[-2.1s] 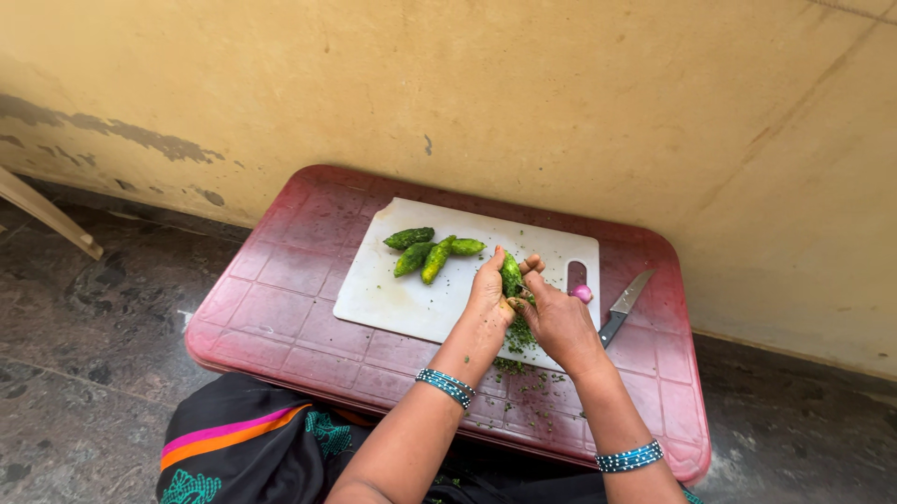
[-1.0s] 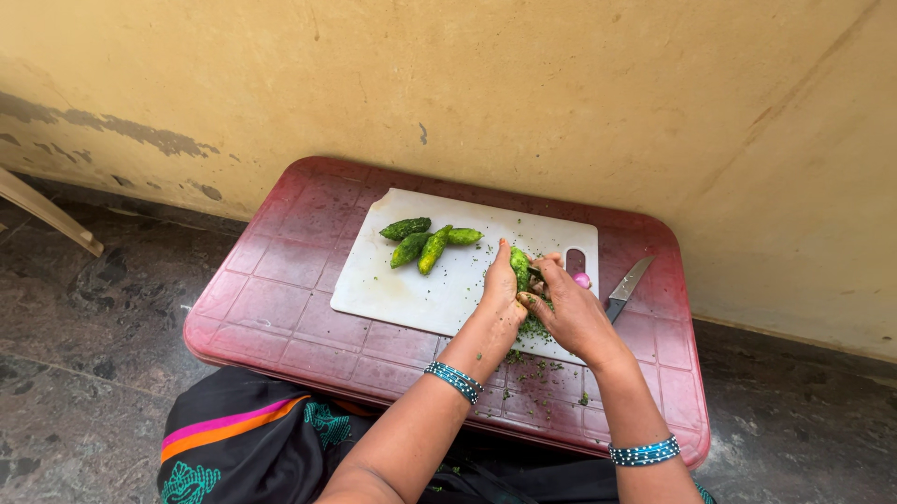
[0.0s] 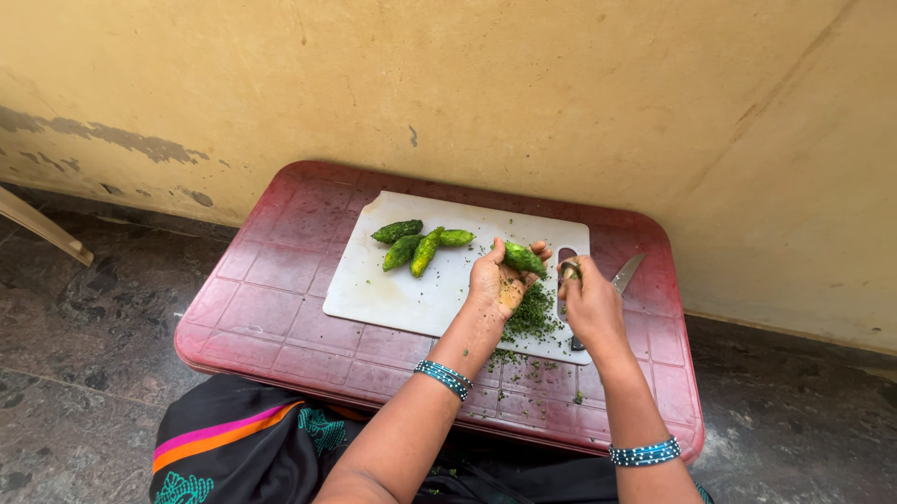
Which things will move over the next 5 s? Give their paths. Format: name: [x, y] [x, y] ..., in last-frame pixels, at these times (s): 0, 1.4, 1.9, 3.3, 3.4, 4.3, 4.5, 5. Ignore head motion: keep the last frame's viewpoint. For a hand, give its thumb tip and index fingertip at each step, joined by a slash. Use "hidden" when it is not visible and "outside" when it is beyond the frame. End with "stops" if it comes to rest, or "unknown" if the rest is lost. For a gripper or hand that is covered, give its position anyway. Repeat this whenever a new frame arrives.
green bitter gourd: [523, 259] [513, 251] [524, 263] [524, 267] [522, 266] [503, 259] [493, 250] [524, 253]
metal spoon: [568, 276] [548, 276] [549, 265] [547, 268] [545, 269] [533, 280] [531, 282] [553, 258]
left hand: [496, 236]/[531, 243] [484, 230]/[514, 236] [512, 238]/[532, 247] [512, 239]/[532, 255] [513, 238]/[532, 256] [486, 234]/[517, 246] [473, 229]/[508, 236] [510, 228]/[536, 240]
right hand: [567, 270]/[565, 266] [549, 278]/[555, 267] [536, 268]/[550, 253] [519, 292]/[546, 258] [522, 298]/[547, 260] [515, 281]/[523, 271] [528, 284]/[541, 283] [527, 278]/[555, 249]

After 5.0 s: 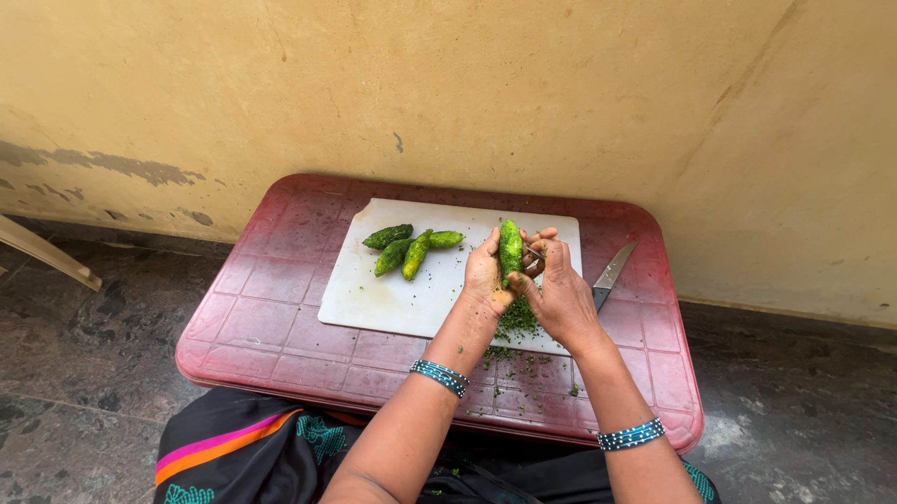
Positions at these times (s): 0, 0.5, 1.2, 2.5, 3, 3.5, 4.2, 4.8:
metal spoon: [534, 253] [535, 258] [537, 264] hidden [530, 265] [517, 269] [536, 265] [551, 262]
right hand: [510, 274]/[536, 244] [501, 287]/[518, 243] [524, 262]/[541, 254] [503, 285]/[508, 269] [500, 288]/[528, 243] [508, 282]/[519, 245] [520, 269]/[522, 258] [551, 262]/[553, 250]

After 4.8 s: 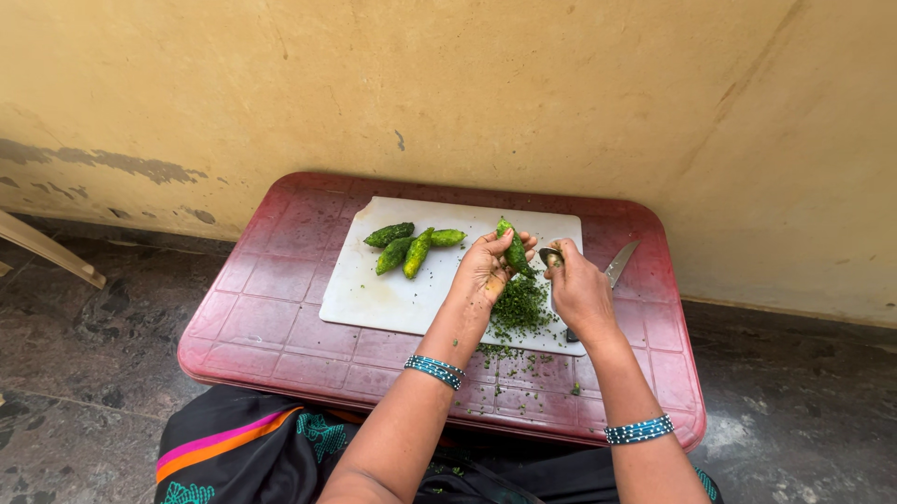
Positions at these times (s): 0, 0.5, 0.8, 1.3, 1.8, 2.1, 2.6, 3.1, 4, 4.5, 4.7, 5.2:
metal spoon: [552, 259] [526, 269] [532, 266] [541, 262] [541, 259] [544, 265] [548, 274] [569, 258] [547, 255] [535, 262] [533, 264] [545, 258]
left hand: [509, 230]/[514, 231] [508, 236]/[499, 233] [506, 231]/[505, 229] [510, 231]/[515, 232] [519, 243]/[524, 246] [518, 243]/[521, 248] [502, 229]/[512, 237] [513, 234]/[511, 239] [520, 230]/[519, 248] [514, 233]/[500, 249] [511, 232]/[496, 248] [503, 227]/[487, 244]
right hand: [552, 259]/[553, 247] [518, 285]/[522, 244] [522, 270]/[522, 246] [530, 267]/[544, 259] [530, 277]/[545, 249] [530, 273]/[541, 260] [540, 275]/[558, 272] [567, 255]/[565, 252] [536, 256]/[548, 242] [520, 285]/[535, 250] [523, 282]/[538, 256] [526, 271]/[531, 260]

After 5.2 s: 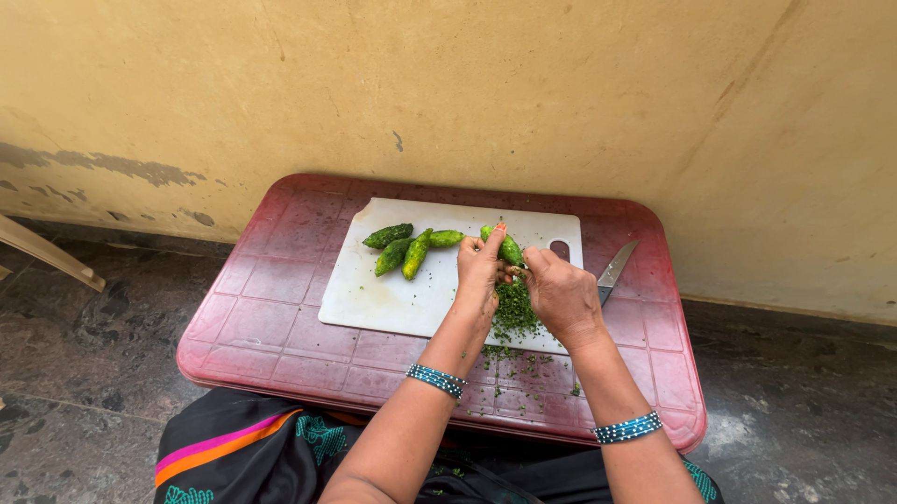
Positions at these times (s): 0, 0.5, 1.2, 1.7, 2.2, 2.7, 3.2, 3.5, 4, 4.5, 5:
green bitter gourd: [505, 246] [516, 231] [507, 238] [507, 241] [502, 240] [507, 237] [508, 242] [505, 243] [502, 246] [488, 243] [510, 245]
left hand: [499, 227]/[484, 244] [520, 228]/[528, 233] [517, 228]/[510, 245] [518, 230]/[511, 247] [508, 225]/[503, 249] [504, 226]/[506, 243] [515, 231]/[507, 249] [516, 233]/[502, 248] [517, 237]/[506, 242] [490, 222]/[484, 240] [497, 234]/[508, 238]
right hand: [523, 271]/[528, 260] [540, 248]/[551, 254] [536, 254]/[549, 243] [523, 276]/[535, 256] [527, 266]/[538, 259] [551, 261]/[552, 258] [530, 273]/[539, 242] [525, 281]/[528, 250] [525, 274]/[520, 262] [526, 270]/[535, 267] [525, 276]/[544, 244]

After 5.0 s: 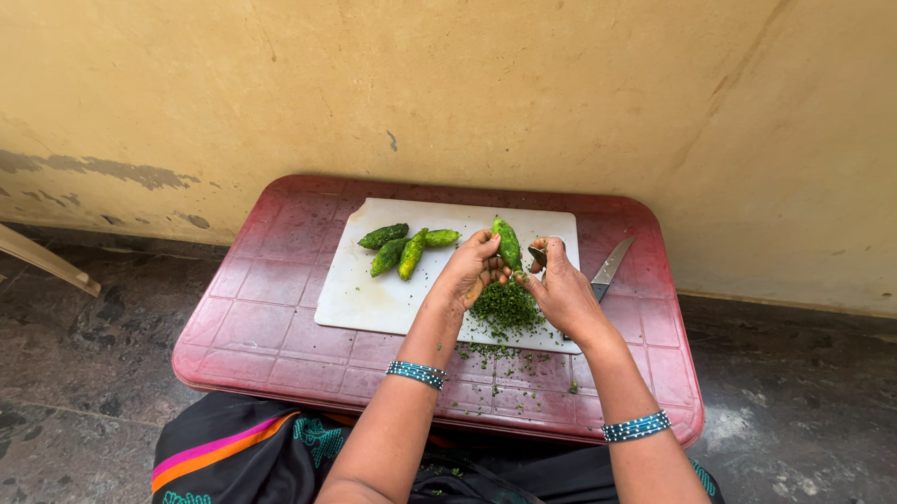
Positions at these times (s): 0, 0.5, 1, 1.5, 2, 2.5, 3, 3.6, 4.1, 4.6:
green bitter gourd: [507, 244] [513, 246] [506, 245] [485, 234] [501, 242] [498, 246] [504, 240] [498, 250] stops
metal spoon: [538, 256] [531, 255] [521, 267] [538, 283] [532, 260] [534, 263] [541, 253] [523, 263] [545, 280] [532, 265]
left hand: [494, 233]/[505, 236] [504, 232]/[517, 236] [505, 232]/[508, 238] [479, 217]/[484, 228] [501, 225]/[501, 236] [500, 225]/[501, 237] [503, 224]/[503, 232] [502, 229]/[500, 237] [498, 226]/[493, 239] [499, 228]/[496, 246]
right hand: [523, 274]/[541, 242] [515, 277]/[531, 240] [516, 278]/[526, 259] [515, 272]/[522, 271] [519, 260]/[530, 249] [516, 268]/[524, 256] [524, 254]/[533, 240] [517, 280]/[523, 249] [517, 272]/[521, 267] [520, 277]/[528, 254]

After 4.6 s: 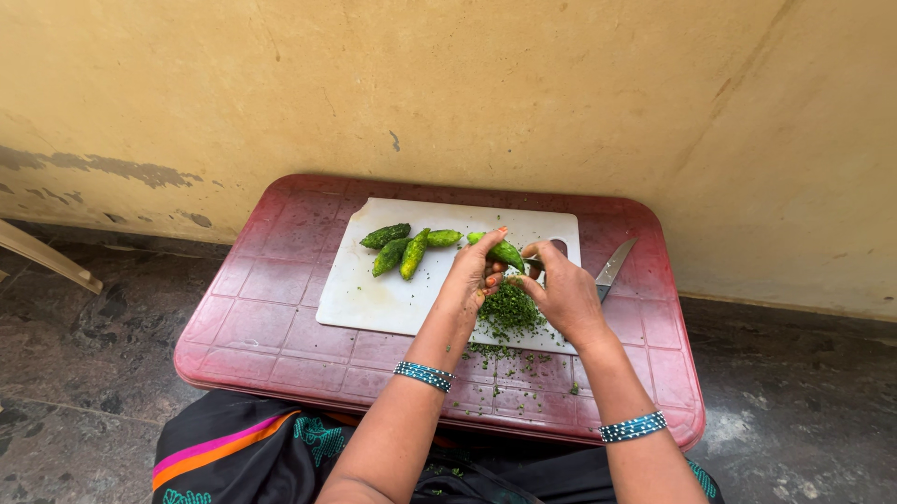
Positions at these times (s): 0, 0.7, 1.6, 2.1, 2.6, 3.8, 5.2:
green bitter gourd: [499, 251] [502, 240] [496, 246] [494, 253] [480, 241] [522, 243] [493, 261]
metal spoon: [533, 266] [539, 259] [542, 258] [515, 275] [557, 295] [561, 278] [530, 255]
left hand: [500, 228]/[497, 247] [507, 228]/[503, 236] [508, 229]/[495, 245] [509, 232]/[491, 255] [494, 224]/[480, 242] [512, 238]/[514, 238] [480, 236]/[508, 241]
right hand: [520, 278]/[528, 255] [522, 262]/[532, 252] [540, 256]/[545, 251] [515, 289]/[515, 260] [530, 283]/[527, 275] [557, 247]/[557, 239] [512, 269]/[531, 238]

